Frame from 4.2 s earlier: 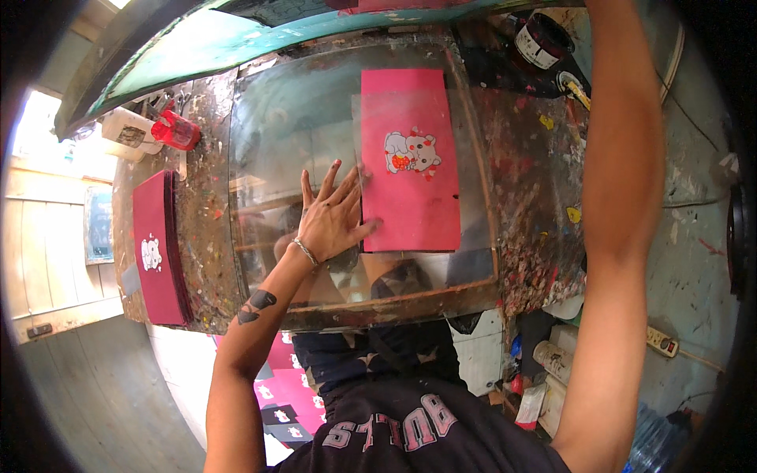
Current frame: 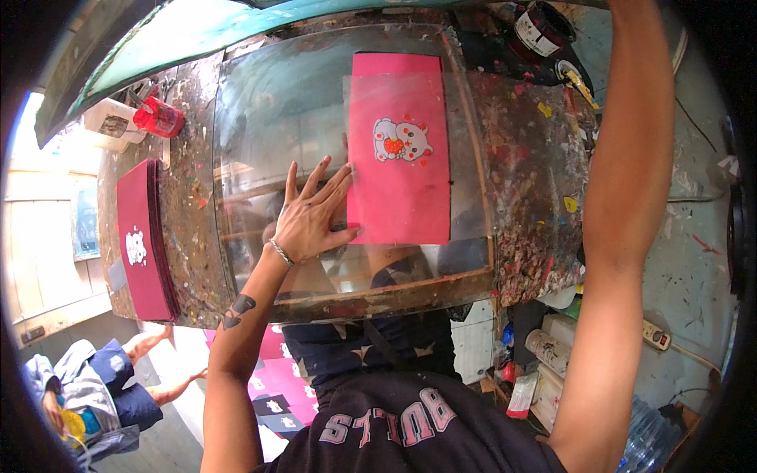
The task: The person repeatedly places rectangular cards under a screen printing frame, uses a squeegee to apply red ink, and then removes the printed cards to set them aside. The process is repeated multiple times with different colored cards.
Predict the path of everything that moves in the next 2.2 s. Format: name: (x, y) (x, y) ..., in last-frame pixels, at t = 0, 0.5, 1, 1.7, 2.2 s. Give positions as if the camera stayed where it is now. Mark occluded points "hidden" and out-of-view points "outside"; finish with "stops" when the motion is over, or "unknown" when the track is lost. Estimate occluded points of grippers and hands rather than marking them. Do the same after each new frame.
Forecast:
wooden screen printing frame: hidden hidden (237, 22) (307, 135) (320, 120)
clear plastic film with red print: (396, 137) (396, 137) (456, 117) hidden hidden
squeegee: hidden hidden hidden (432, 185) (421, 141)

